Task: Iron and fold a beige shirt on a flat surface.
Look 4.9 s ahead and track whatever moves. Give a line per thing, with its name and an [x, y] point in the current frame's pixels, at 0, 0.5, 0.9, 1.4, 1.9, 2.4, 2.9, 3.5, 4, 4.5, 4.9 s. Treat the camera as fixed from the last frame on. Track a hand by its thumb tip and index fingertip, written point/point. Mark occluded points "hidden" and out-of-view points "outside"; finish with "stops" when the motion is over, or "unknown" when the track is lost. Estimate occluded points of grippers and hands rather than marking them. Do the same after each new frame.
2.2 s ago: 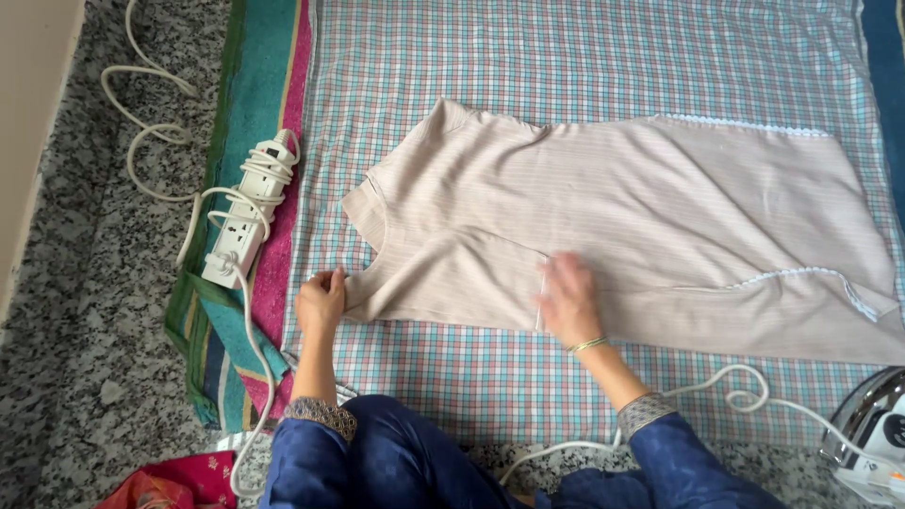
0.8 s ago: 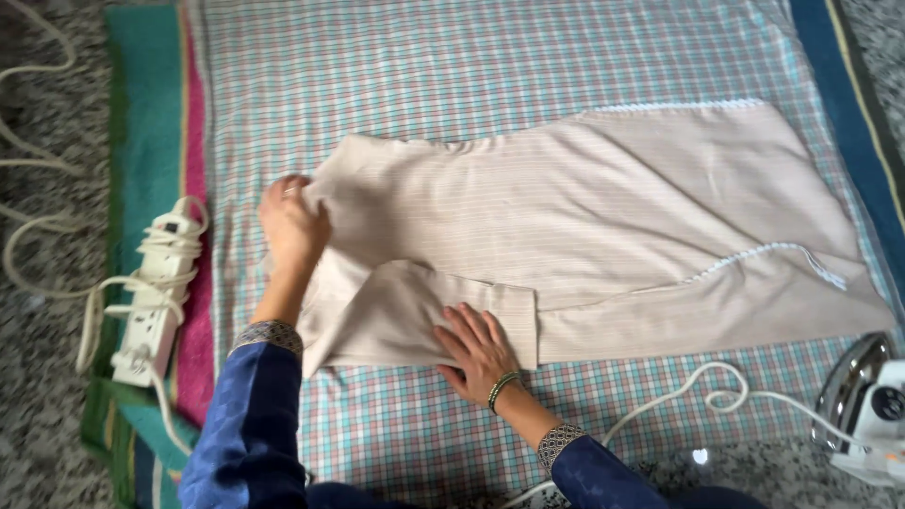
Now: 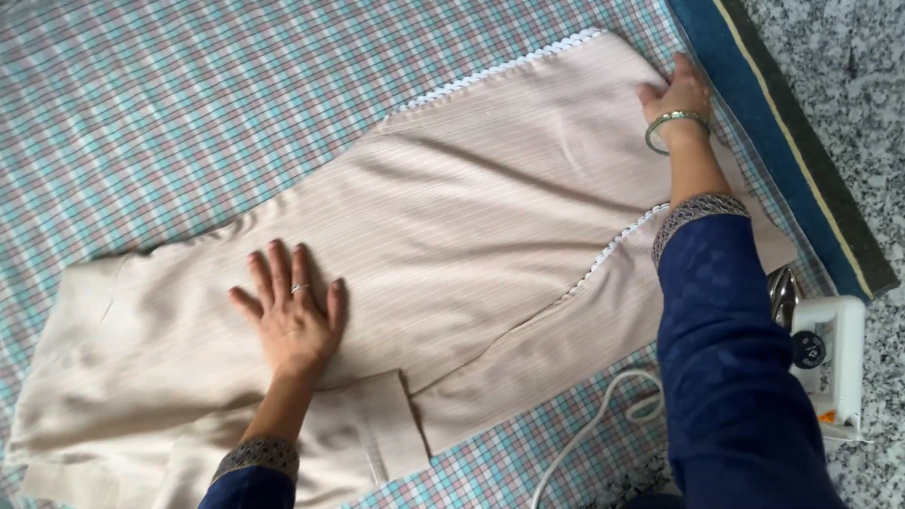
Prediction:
beige shirt with white lace trim: [424, 283] [418, 280] [415, 279] [420, 270] [421, 262] [405, 255] [415, 268] [418, 270] [411, 270] [405, 268] [408, 275]
left hand: [338, 280]/[295, 245] [339, 284]/[296, 249] [340, 286]/[299, 251] [343, 288]/[303, 253] [341, 282]/[301, 244] [459, 419]/[458, 374] [433, 459]/[425, 403] [421, 414]/[411, 374] [436, 390]/[432, 385] [501, 414]/[501, 362] [502, 419]/[495, 374]
right hand: [644, 88]/[671, 53] [633, 186]/[646, 180] [609, 250]/[586, 164] [683, 62]/[693, 62] [742, 190]/[747, 171] [734, 202]/[761, 182] [730, 209]/[745, 189] [733, 211]/[737, 175] [767, 224]/[764, 207] [570, 258]/[557, 216] [652, 68]/[665, 55]

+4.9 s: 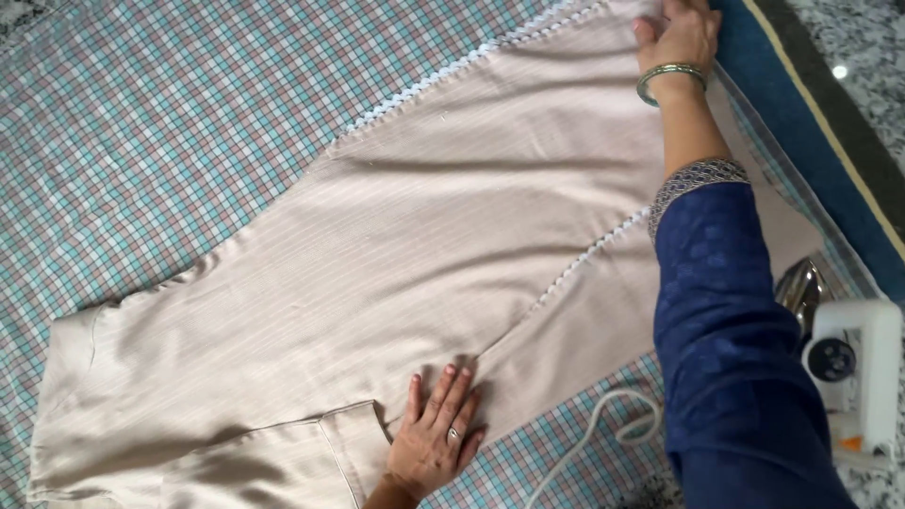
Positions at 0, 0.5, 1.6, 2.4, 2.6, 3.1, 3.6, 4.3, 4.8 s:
beige shirt with white lace trim: [389, 283] [388, 282] [397, 282] [412, 274] [390, 282] [390, 282] [390, 282] [375, 301] [381, 298]
white and chrome corded iron: [837, 361] [837, 361] [837, 361] [857, 379] [819, 438] [589, 490] outside stops
left hand: [484, 432]/[474, 387] [487, 431]/[481, 387] [487, 434]/[479, 388] [481, 423]/[473, 380] [436, 473]/[415, 425] outside/[294, 507] outside/[329, 480] [399, 421]/[384, 379] [423, 406]/[415, 396]

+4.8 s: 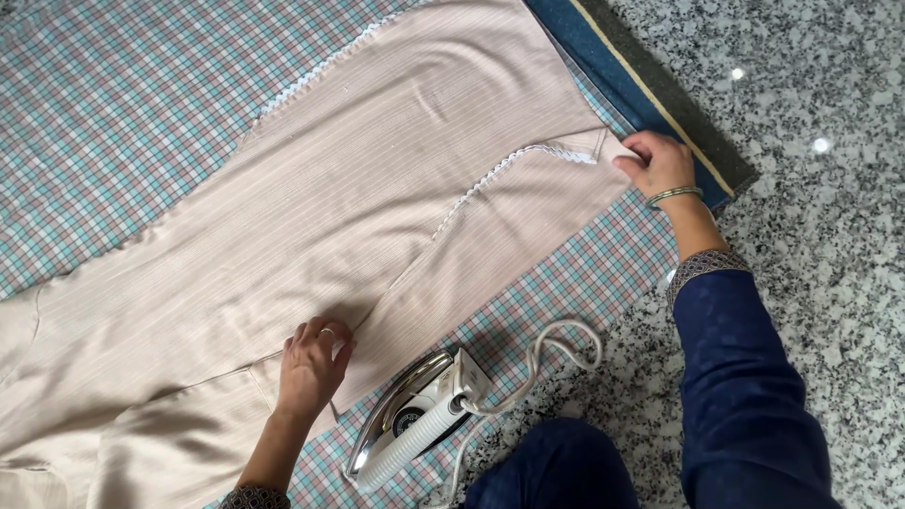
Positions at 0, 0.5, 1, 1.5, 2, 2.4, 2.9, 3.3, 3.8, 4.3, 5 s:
white and chrome corded iron: [419, 418] [419, 418] [419, 418] [419, 418] [419, 418] [436, 388] [500, 250] [618, 179] [509, 264] [429, 345] [417, 154]
left hand: [352, 345]/[345, 338] [359, 343]/[352, 333] [359, 338]/[356, 331] [381, 339]/[363, 317] [373, 329]/[363, 328] [311, 397]/[304, 366] [318, 445]/[311, 397] [319, 448]/[312, 402] [327, 458]/[318, 405] [331, 460]/[320, 414] [315, 459]/[309, 410]
right hand: [615, 161]/[626, 142] [589, 131]/[593, 122] [628, 158]/[629, 141] [603, 157]/[613, 133] [447, 444]/[421, 400] [457, 390]/[414, 388] [521, 250]/[476, 244] [641, 173]/[618, 155] [531, 263]/[505, 249] [444, 343]/[416, 323] [416, 140]/[405, 106]

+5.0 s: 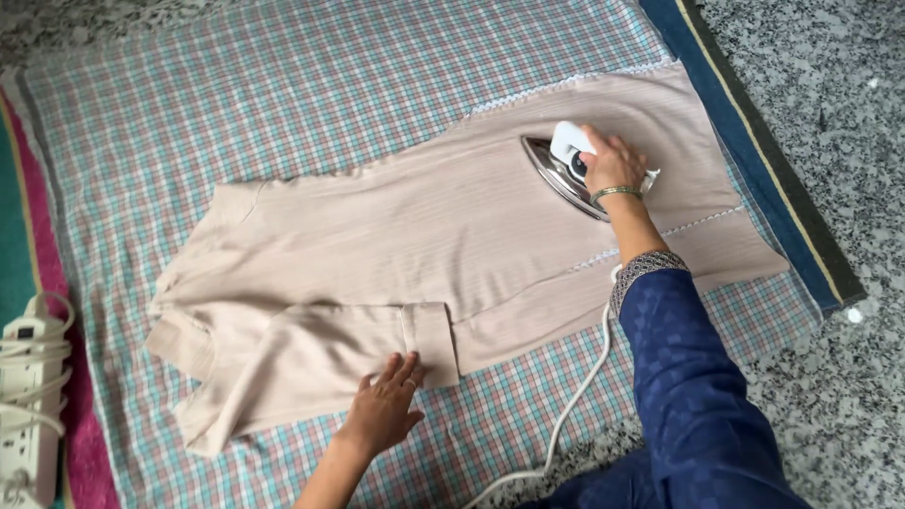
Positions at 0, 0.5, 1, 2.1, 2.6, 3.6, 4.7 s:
beige shirt with white lace trim: [460, 247] [460, 247] [460, 247] [530, 240] [436, 312] [447, 297] [457, 325]
white and chrome corded iron: [580, 170] [666, 137] [694, 151] [716, 105] [664, 151] [529, 185] [841, 320]
left hand: [420, 418]/[422, 372] [421, 400]/[415, 354] [466, 164]/[449, 122] [616, 64]/[603, 75] [372, 198]/[364, 203] [444, 149]/[439, 147] [498, 263]/[509, 259]
right hand: [584, 156]/[584, 125] [676, 124]/[686, 92] [697, 144]/[720, 108] [689, 109]/[722, 72] [660, 143]/[689, 107] [531, 197]/[523, 154] [634, 247]/[667, 211]

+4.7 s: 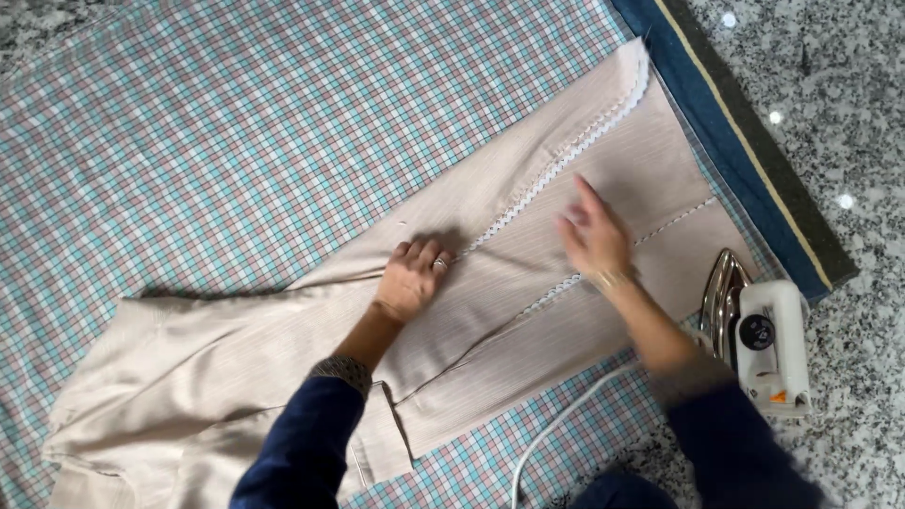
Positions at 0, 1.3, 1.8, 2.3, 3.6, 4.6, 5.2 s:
beige shirt with white lace trim: [403, 325] [411, 326] [387, 296] [389, 298] [383, 317] [407, 311] [369, 325]
left hand: [431, 256]/[442, 249] [432, 273]/[436, 266] [453, 309]/[446, 294] [472, 340]/[459, 326] [455, 316]/[441, 304] [171, 465]/[155, 465] [137, 451]/[143, 438]
right hand: [565, 217]/[593, 172] [654, 136]/[667, 141] [651, 186]/[653, 179] [685, 195]/[686, 188] [601, 174]/[641, 142] [355, 432]/[324, 391] [166, 294]/[160, 258]

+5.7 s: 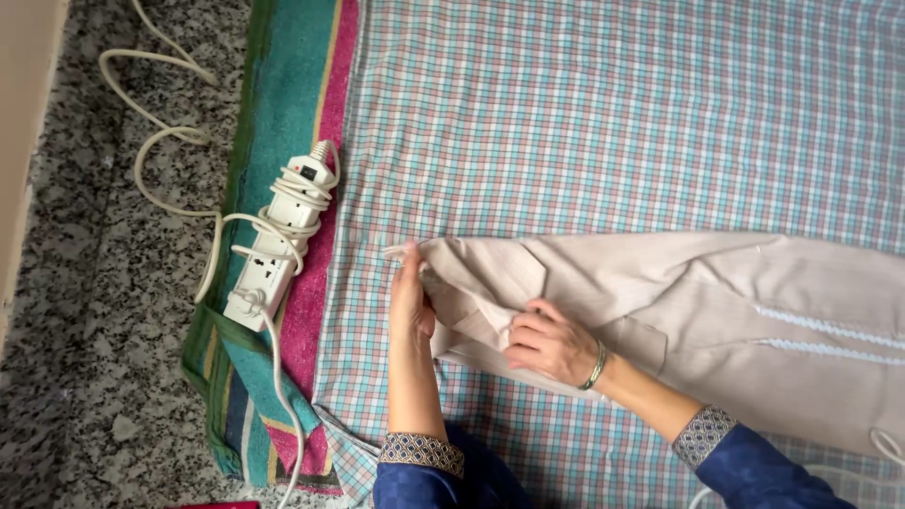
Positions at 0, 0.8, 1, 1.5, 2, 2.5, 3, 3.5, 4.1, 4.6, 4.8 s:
beige shirt with white lace trim: [693, 318] [702, 314] [711, 322] [711, 316] [722, 310] [693, 290] [710, 302] [696, 297] [710, 304] [716, 321] [724, 326]
left hand: [405, 248]/[432, 249] [449, 262]/[433, 240] [438, 266]/[425, 240] [449, 282]/[434, 286] [416, 186]/[421, 196] [437, 177]/[420, 161] [413, 186]/[403, 166] [397, 248]/[389, 251] [403, 299]/[391, 287] [372, 281]/[394, 282] [364, 281]/[392, 279]
right hand: [507, 360]/[504, 348] [567, 233]/[553, 213] [671, 422]/[659, 444] [573, 472]/[594, 447] [512, 428]/[507, 398] [499, 316]/[500, 293] [636, 259]/[643, 258] [676, 328]/[678, 321] [647, 342]/[647, 331] [443, 374]/[446, 371] [484, 342]/[473, 318]

